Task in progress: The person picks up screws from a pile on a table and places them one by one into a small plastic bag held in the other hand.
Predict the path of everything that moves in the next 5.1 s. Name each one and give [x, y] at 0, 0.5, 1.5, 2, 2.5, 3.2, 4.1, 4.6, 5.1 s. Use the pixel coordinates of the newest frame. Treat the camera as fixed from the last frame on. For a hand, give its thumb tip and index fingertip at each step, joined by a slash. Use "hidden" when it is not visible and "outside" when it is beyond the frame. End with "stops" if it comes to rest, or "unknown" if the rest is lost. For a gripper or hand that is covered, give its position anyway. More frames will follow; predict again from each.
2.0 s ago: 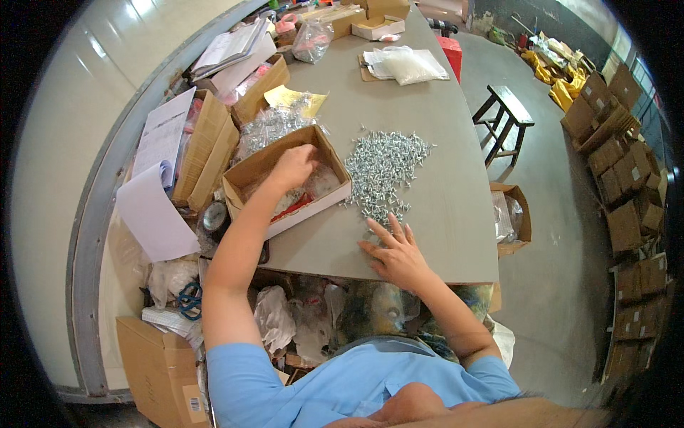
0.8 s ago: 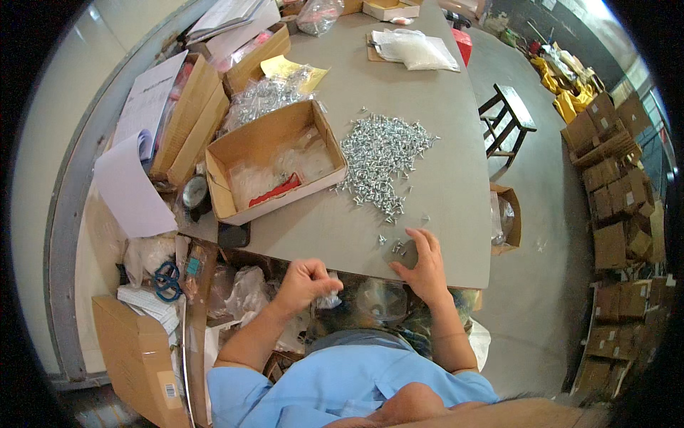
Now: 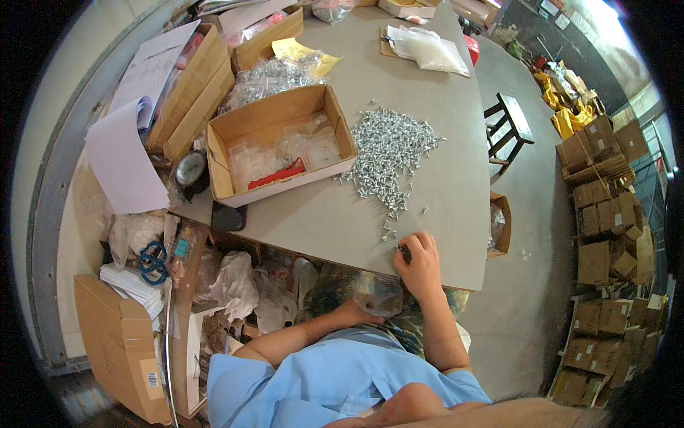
left hand: [383, 323]/[381, 306] [382, 322]/[382, 311] [386, 321]/[380, 309] [385, 320]/[379, 314] [385, 321]/[378, 312] [386, 321]/[380, 307] [387, 321]/[381, 306] [386, 317]/[380, 308] [367, 315]/[363, 308]
right hand: [401, 253]/[403, 244] [391, 239]/[399, 227] [403, 234]/[392, 212] [404, 253]/[407, 230] [396, 267]/[397, 258] [398, 244]/[394, 235] [381, 238]/[380, 227] [379, 286]/[378, 281] [378, 283]/[377, 276]

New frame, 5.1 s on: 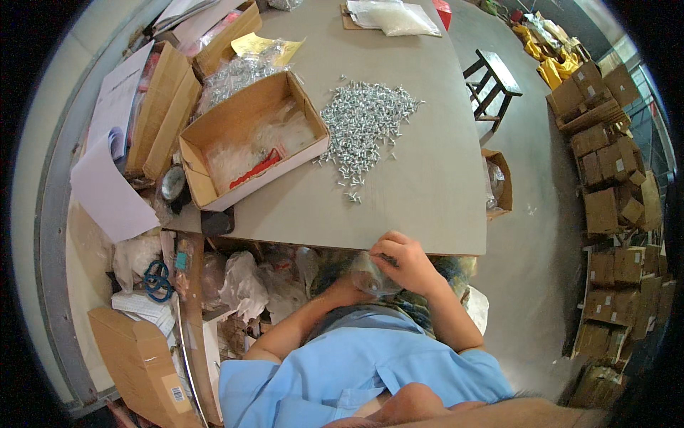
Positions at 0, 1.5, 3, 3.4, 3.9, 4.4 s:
left hand: [375, 294]/[370, 287] [248, 111]/[249, 114] [258, 118]/[252, 117] [278, 135]/[282, 122] [307, 192]/[293, 196] [351, 241]/[341, 241]
right hand: [377, 261]/[375, 254] [393, 230]/[396, 222] [353, 222]/[358, 177] [349, 223]/[351, 179] [352, 226]/[355, 181] [350, 251]/[346, 226]

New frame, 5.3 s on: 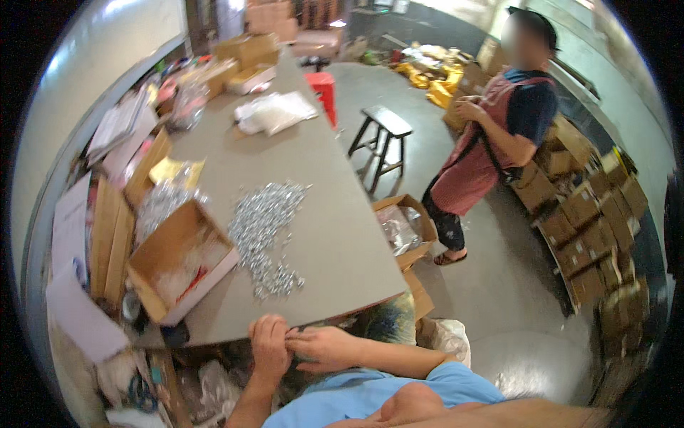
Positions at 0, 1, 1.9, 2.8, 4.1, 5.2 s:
left hand: [292, 331]/[285, 328] [352, 360]/[343, 350] [348, 358]/[339, 352] [351, 353]/[343, 350] stops
right hand: [304, 368]/[289, 344] [322, 301]/[309, 279] [323, 304]/[320, 296] [295, 299]/[293, 285] [293, 296]/[289, 286] [307, 316]/[306, 312]

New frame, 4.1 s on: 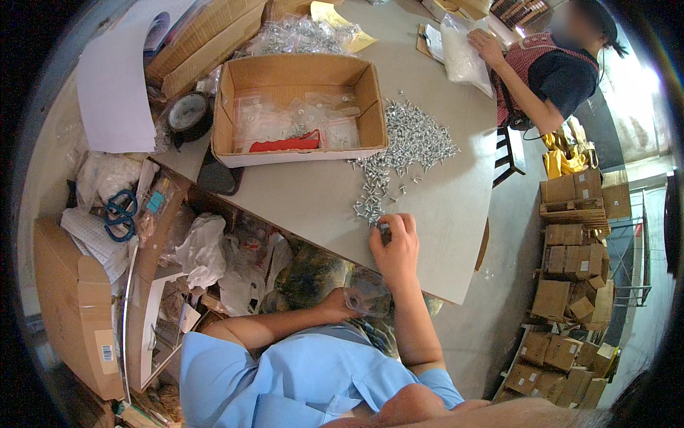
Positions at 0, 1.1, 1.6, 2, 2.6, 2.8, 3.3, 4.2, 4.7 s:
clear plastic funnel: [368, 292] [365, 293] [368, 292] [366, 292] [355, 290] [347, 290] hidden hidden [372, 297]
small clear plastic bag: hidden hidden hidden hidden [345, 296] [332, 296] [335, 280] [358, 294] [343, 41]
left hand: [364, 314]/[360, 305] [364, 315]/[363, 306] [364, 315]/[359, 304] [363, 314]/[357, 304] [356, 306]/[349, 298] [335, 309]/[335, 297] [338, 299]/[344, 270] [353, 275]/[348, 269] [334, 66]/[334, 54]
right hand: [378, 231]/[383, 220] [376, 260]/[378, 255] [386, 217]/[388, 208] [390, 227]/[392, 222] [380, 278]/[382, 274] [370, 285]/[371, 280] [344, 301]/[346, 292] [367, 297]/[373, 291] [394, 273]/[399, 269]

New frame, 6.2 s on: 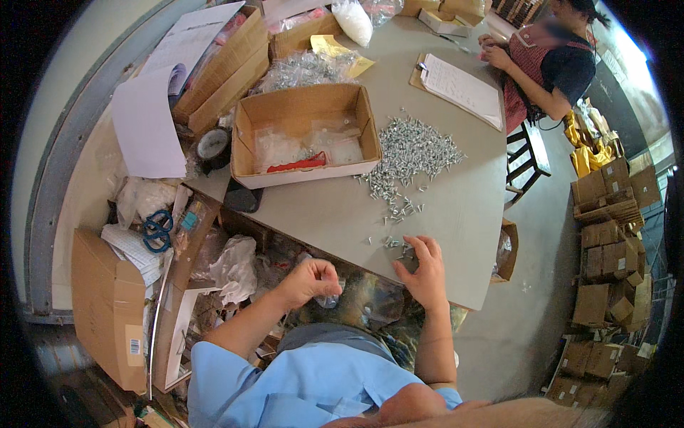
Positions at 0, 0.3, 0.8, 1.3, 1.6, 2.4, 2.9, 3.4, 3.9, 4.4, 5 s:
small clear plastic bag: [329, 295] [342, 312] [364, 312] [370, 310] stops
left hand: [342, 285]/[336, 287] [345, 317]/[344, 312] [376, 327]/[378, 316] [383, 324]/[379, 313] [383, 325]/[378, 317] [385, 324]/[379, 314] [384, 323]/[378, 313] [384, 323]/[376, 315] [384, 324]/[376, 314] [384, 323]/[378, 315] [386, 315]/[376, 311]
right hand: [400, 264]/[409, 241] [401, 259]/[405, 245] [392, 286]/[391, 277] [392, 249]/[388, 239] [392, 273]/[389, 264] [406, 254]/[409, 234] [407, 249]/[411, 239] [396, 271]/[398, 261] [392, 235]/[395, 224] [378, 244]/[383, 234] [385, 287]/[385, 282]

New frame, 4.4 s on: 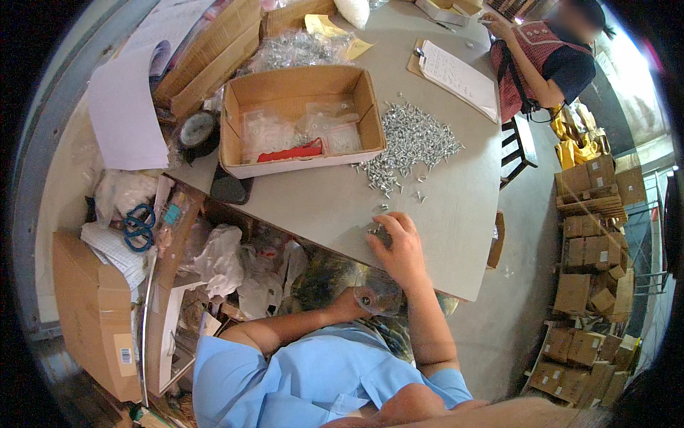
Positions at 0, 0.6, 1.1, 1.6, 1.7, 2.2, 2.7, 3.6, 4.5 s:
clear plastic funnel: [377, 296] [372, 296] [374, 294] hidden hidden hidden [396, 295] stops
small clear plastic bag: [364, 303] [362, 298] [335, 289] [341, 271] [344, 266] [360, 260] [397, 228] [415, 179] [419, 175]
left hand: [378, 314]/[372, 306] [380, 306]/[370, 301] [348, 297]/[343, 290] [356, 279]/[350, 266] [357, 275]/[354, 260] [369, 273]/[370, 251] [396, 261]/[420, 214] [417, 169]/[414, 171] [415, 164]/[414, 167]
right hand: [377, 236]/[381, 226] [384, 280]/[384, 275] [381, 279]/[381, 274] [360, 285]/[357, 272] [362, 283]/[358, 268] [374, 278]/[371, 264] [403, 244]/[401, 232] [422, 176]/[424, 177] [431, 179]/[430, 181]

